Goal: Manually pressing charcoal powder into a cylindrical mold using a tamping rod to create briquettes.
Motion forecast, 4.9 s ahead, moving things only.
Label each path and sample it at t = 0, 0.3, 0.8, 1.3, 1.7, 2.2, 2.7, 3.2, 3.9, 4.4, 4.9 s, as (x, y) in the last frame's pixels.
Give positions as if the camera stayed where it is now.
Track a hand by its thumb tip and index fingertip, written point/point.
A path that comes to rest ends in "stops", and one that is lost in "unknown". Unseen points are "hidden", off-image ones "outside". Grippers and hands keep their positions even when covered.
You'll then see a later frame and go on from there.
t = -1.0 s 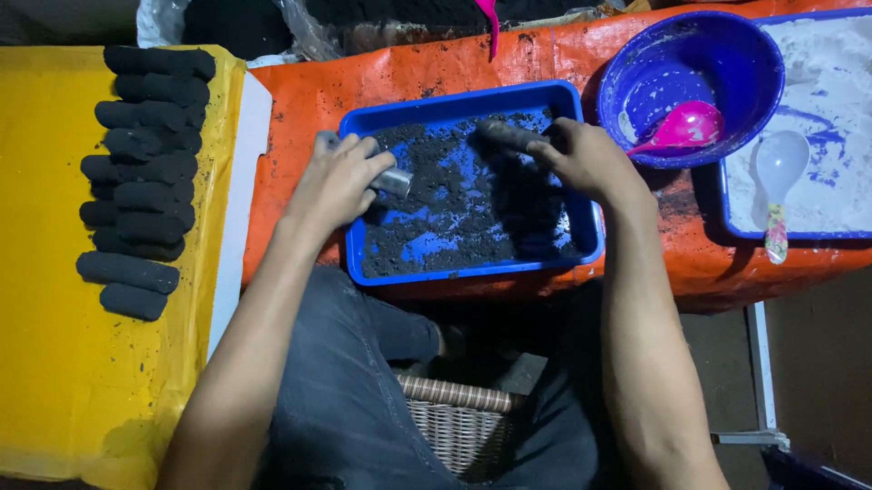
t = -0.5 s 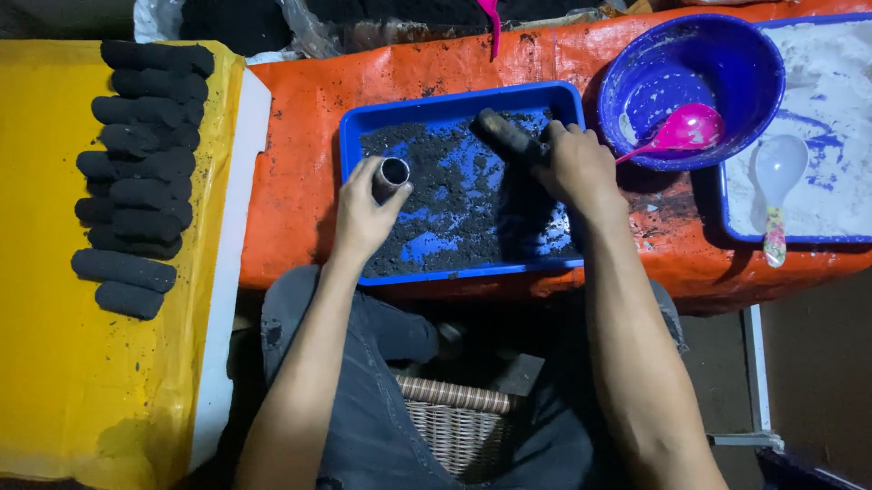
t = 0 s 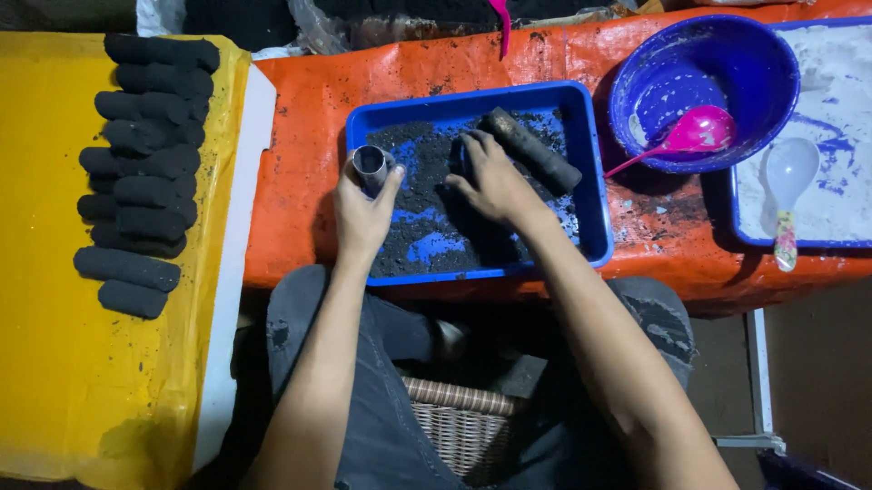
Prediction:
metal cylindrical mold tube: (371, 169) (357, 160) (350, 150) (346, 149) (348, 147) (359, 148) (366, 152) (370, 149) stops
black charcoal powder: (443, 204) (429, 214) (431, 224) (427, 229) (423, 230) (450, 229) (433, 242) (431, 244) (460, 241) (441, 242) (411, 252)
left hand: (405, 170)/(386, 162) (389, 157)/(379, 152) (384, 151)/(370, 144) (381, 150)/(367, 144) (383, 146)/(374, 148) (387, 149)/(379, 149) (396, 152)/(383, 151) (399, 152)/(384, 151) stops
right hand: (449, 180)/(462, 136) (399, 177)/(409, 127) (360, 182)/(352, 155) (377, 245)/(367, 231) (372, 265)/(392, 272) (465, 255)/(473, 259) (404, 241)/(412, 189) (382, 266)/(396, 273) (505, 211)/(516, 185) (452, 257)/(478, 235) (383, 267)/(395, 223)

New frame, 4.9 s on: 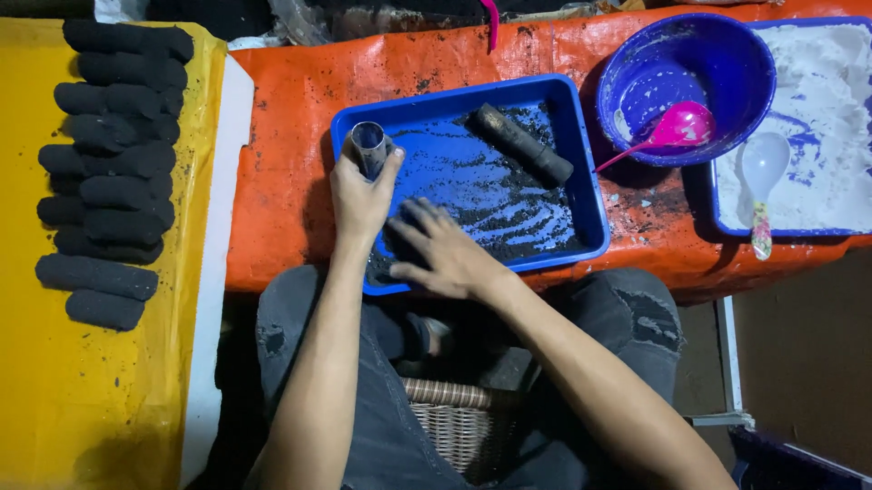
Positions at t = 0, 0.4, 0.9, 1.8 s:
black charcoal powder: (409, 252) (405, 260) (408, 258) (432, 252)
right hand: (383, 269)/(390, 222) (371, 300)/(370, 258) (383, 294)/(393, 284) (431, 245)/(465, 205)

